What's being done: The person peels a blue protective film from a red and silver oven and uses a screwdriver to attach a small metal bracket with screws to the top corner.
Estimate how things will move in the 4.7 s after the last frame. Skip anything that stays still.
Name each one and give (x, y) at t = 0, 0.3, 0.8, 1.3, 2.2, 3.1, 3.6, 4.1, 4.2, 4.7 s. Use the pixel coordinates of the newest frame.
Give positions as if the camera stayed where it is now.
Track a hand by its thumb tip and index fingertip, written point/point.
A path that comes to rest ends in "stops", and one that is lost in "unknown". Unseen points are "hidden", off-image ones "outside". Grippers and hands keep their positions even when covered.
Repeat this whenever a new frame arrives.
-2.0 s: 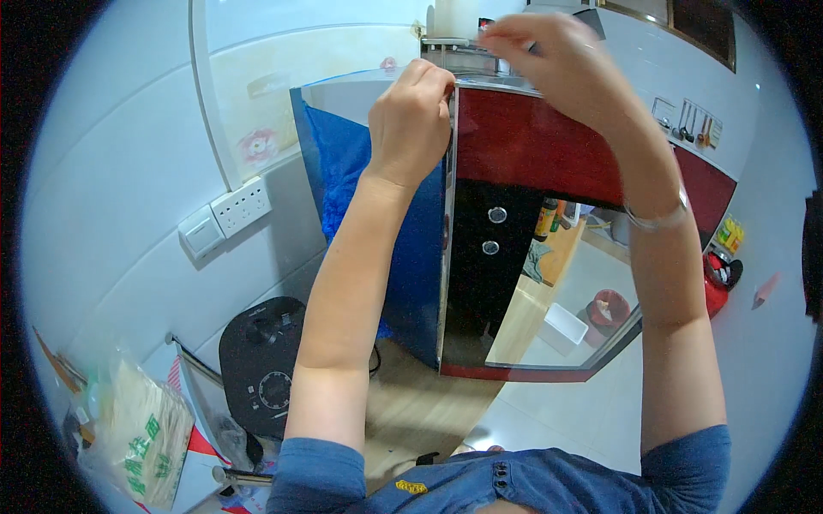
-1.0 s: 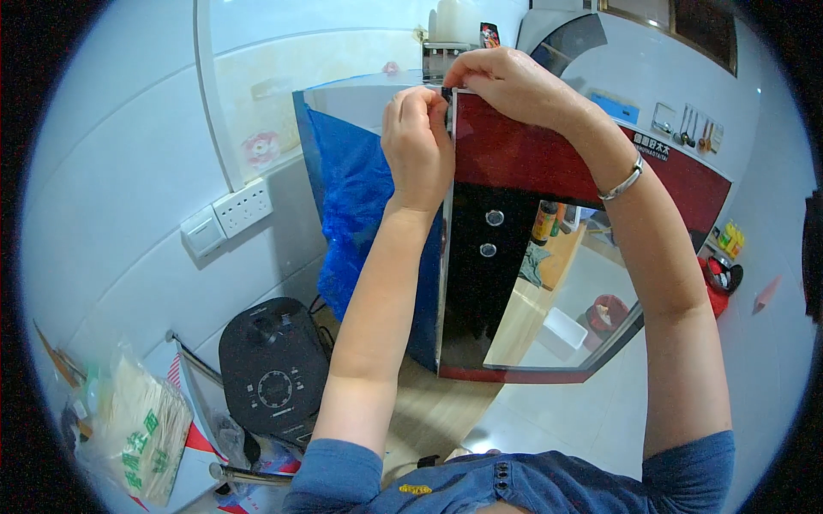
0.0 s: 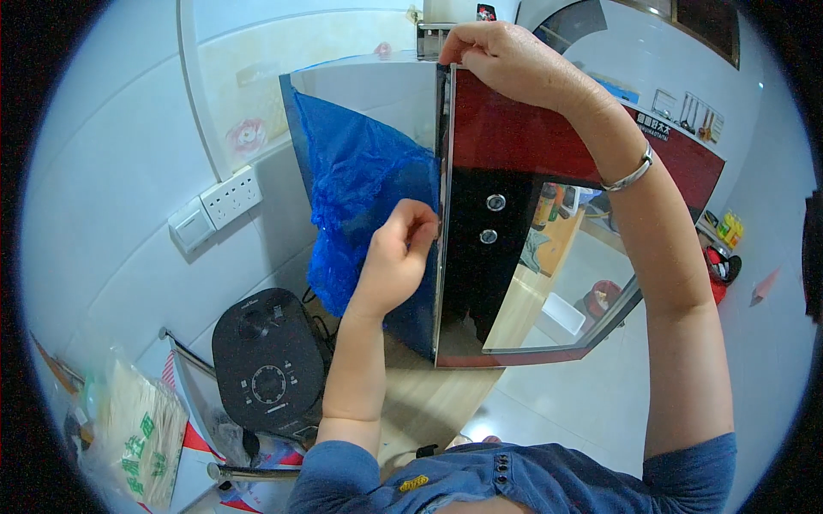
red and black oven door with glass window: (576, 231) (576, 233) (576, 230) (579, 228) (582, 232) (579, 222) (577, 216) (578, 212) (577, 215) (581, 210)
left hand: (434, 227)/(435, 221) (427, 227)/(425, 217) (391, 121)/(381, 107) (441, 70)/(439, 59) (432, 69)/(439, 60) unknown
right hand: (464, 46)/(443, 61) (463, 47)/(445, 61) (478, 47)/(457, 56) (481, 52)/(464, 59) (465, 48)/(454, 56) unknown

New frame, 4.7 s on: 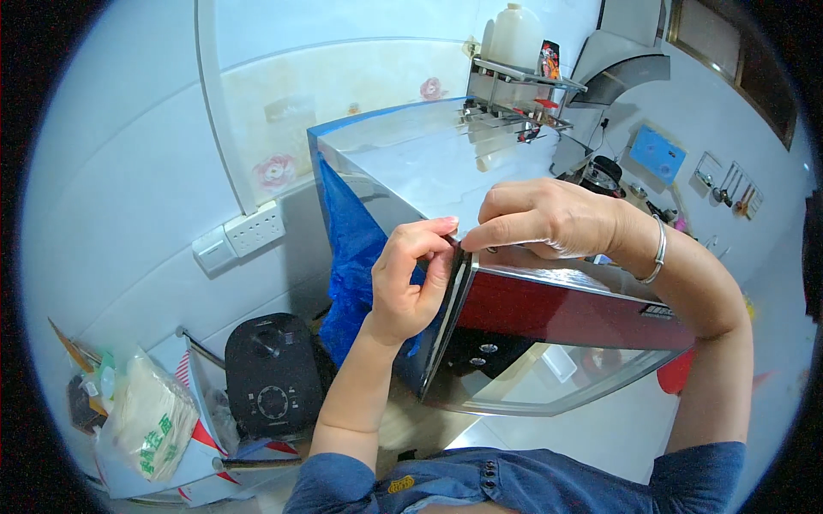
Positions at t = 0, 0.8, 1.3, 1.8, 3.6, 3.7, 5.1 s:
right hand: (496, 260)/(470, 248) (498, 251)/(477, 246) (517, 215)/(515, 208) (507, 261)/(509, 229) (510, 243)/(486, 235) (509, 236)/(482, 232) (498, 249)/(475, 239)

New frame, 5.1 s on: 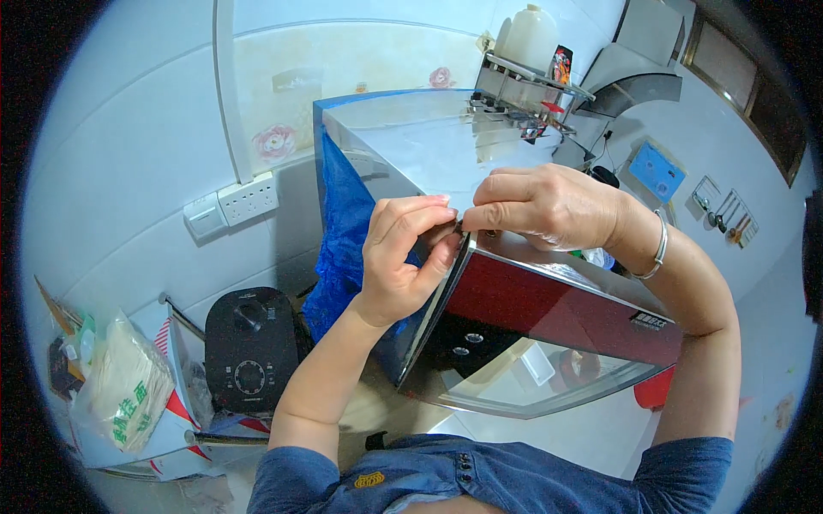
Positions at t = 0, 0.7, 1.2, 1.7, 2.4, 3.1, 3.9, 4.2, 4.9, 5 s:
red and black oven door with glass window: (554, 352) (558, 352) (565, 360) (562, 368) stops
left hand: (453, 239)/(448, 212) (451, 236)/(459, 218) (447, 228)/(450, 217) (455, 213)/(457, 204) (434, 232)/(457, 222) (428, 228)/(452, 211) (453, 211)/(447, 200) (461, 208)/(457, 196) (443, 219)/(443, 214) (451, 216)/(450, 211)
right hand: (494, 236)/(473, 223) (490, 239)/(494, 219) (482, 242)/(489, 216) (484, 235)/(490, 206) (491, 244)/(488, 222) (488, 242)/(493, 224) (492, 238)/(496, 219) (491, 237)/(499, 219) (513, 245)/(507, 239) (515, 244)/(507, 238)

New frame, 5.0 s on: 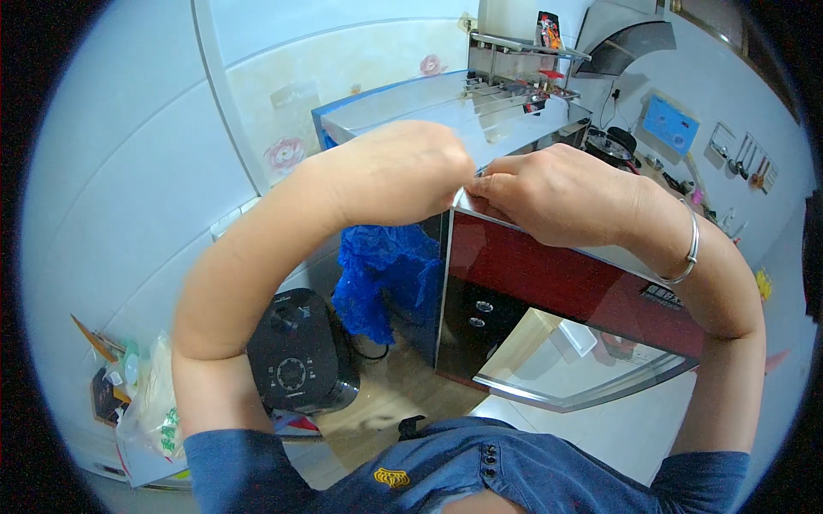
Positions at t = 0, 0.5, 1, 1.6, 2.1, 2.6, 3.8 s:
red and black oven door with glass window: (570, 328) (561, 326) (547, 318) (535, 313) (538, 312) (538, 314) (548, 313)
left hand: (437, 189)/(436, 185) (426, 203)/(430, 186) (442, 212)/(437, 179) (444, 213)/(437, 179) (443, 212)/(436, 179) (447, 214)/(437, 178) (440, 213)/(432, 178)
right hand: (505, 206)/(498, 202) (502, 189)/(470, 190) (513, 190)/(463, 194) (506, 198)/(461, 190) (498, 183)/(468, 189) (505, 179)/(461, 194) (497, 203)/(458, 190)

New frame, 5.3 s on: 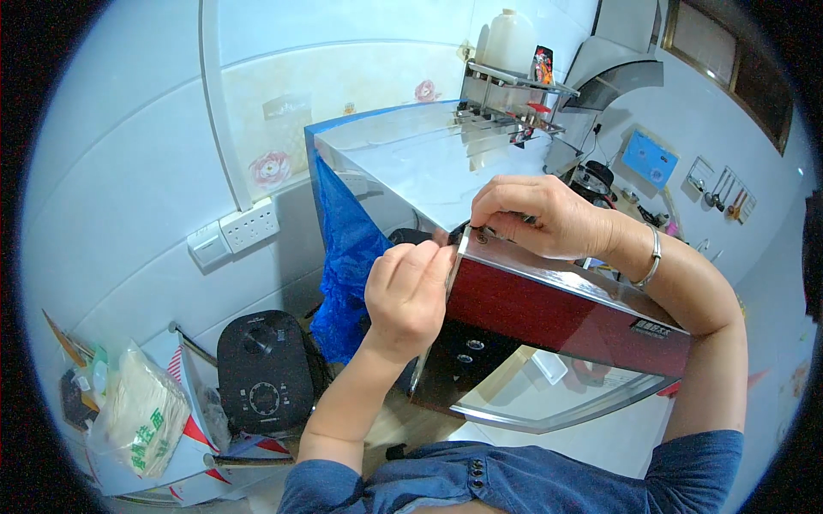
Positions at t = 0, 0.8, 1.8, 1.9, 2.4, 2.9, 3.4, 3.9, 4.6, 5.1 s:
red and black oven door with glass window: (558, 357) (549, 361) (563, 359) (564, 359) (572, 355) (569, 345) stops
left hand: (442, 262)/(447, 244) (437, 260)/(439, 248) (447, 236)/(445, 228) (453, 230)/(450, 223) (435, 241)/(443, 228) (431, 268)/(439, 242) (440, 266)/(442, 242) (437, 267)/(442, 241) (443, 270)/(443, 240) (443, 270)/(444, 240)
right hand: (491, 226)/(480, 223) (495, 258)/(490, 234) (491, 260)/(493, 245) (492, 260)/(494, 245) (494, 264)/(498, 249) (501, 269)/(507, 256) (503, 270)/(505, 252) stops

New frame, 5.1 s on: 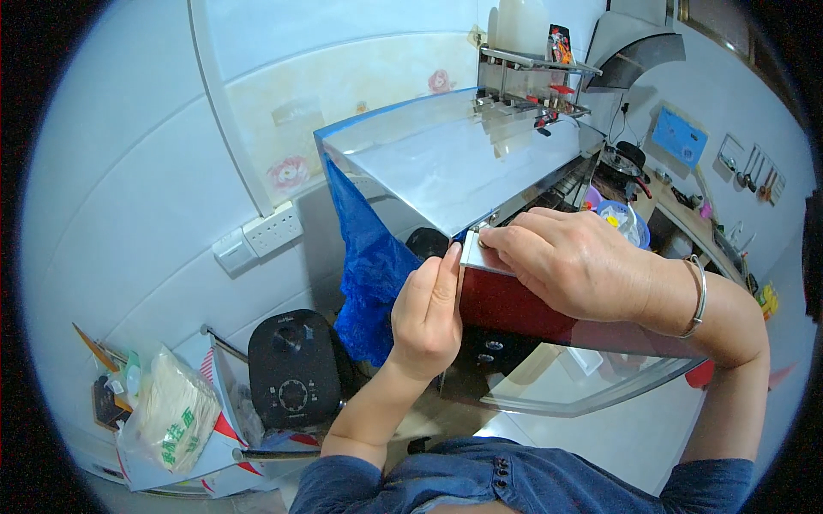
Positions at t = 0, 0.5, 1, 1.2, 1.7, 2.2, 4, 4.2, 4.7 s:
left hand: (455, 272)/(452, 241) (454, 270)/(453, 237) (456, 271)/(454, 239) (455, 273)/(452, 243) (449, 271)/(450, 242) (448, 276)/(451, 239) (446, 258)/(443, 238) (437, 253)/(440, 237) (438, 246)/(435, 236)
right hand: (515, 267)/(514, 249) (516, 264)/(501, 241) (516, 264)/(506, 242) (514, 267)/(510, 248) (516, 263)/(498, 240) (511, 266)/(508, 246) (516, 265)/(522, 254) (513, 265)/(520, 254) (513, 269)/(526, 257)

